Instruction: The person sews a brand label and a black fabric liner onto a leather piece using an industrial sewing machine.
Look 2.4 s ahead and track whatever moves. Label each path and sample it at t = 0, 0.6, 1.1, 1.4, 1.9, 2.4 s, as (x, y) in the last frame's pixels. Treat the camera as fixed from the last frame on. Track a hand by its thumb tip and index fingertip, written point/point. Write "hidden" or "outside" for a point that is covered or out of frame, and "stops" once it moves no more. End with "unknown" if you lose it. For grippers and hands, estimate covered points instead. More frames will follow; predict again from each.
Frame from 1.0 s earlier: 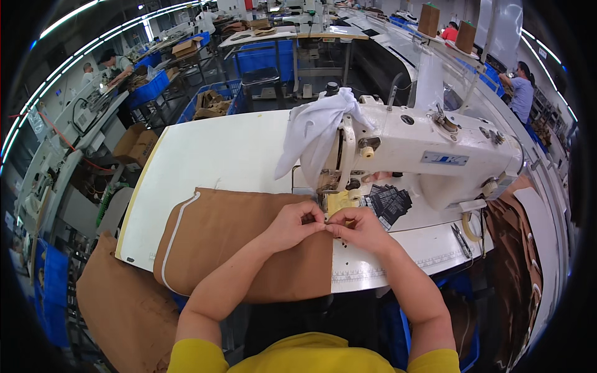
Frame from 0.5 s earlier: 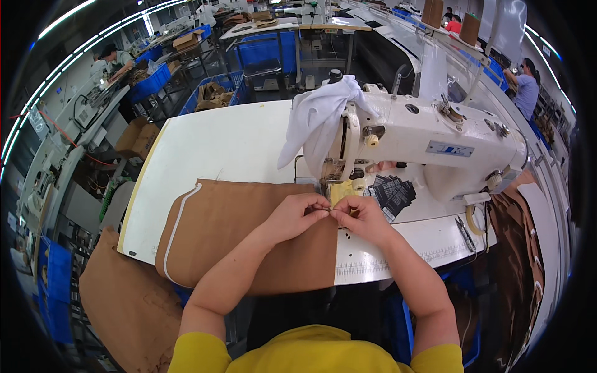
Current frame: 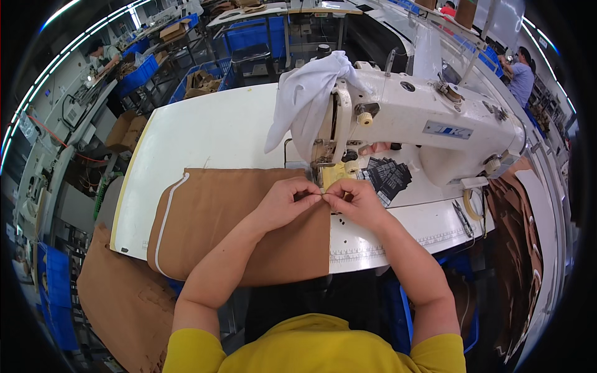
left hand: (315, 198)/(317, 194) (309, 185)/(308, 184) (312, 183)/(309, 180) (312, 186)/(311, 180) (313, 212)/(317, 189) (315, 209)/(317, 186)
right hand: (324, 199)/(328, 199) (321, 205)/(328, 194) (316, 211)/(324, 185) (316, 212)/(324, 183) (312, 220)/(325, 181) (312, 217)/(326, 177)

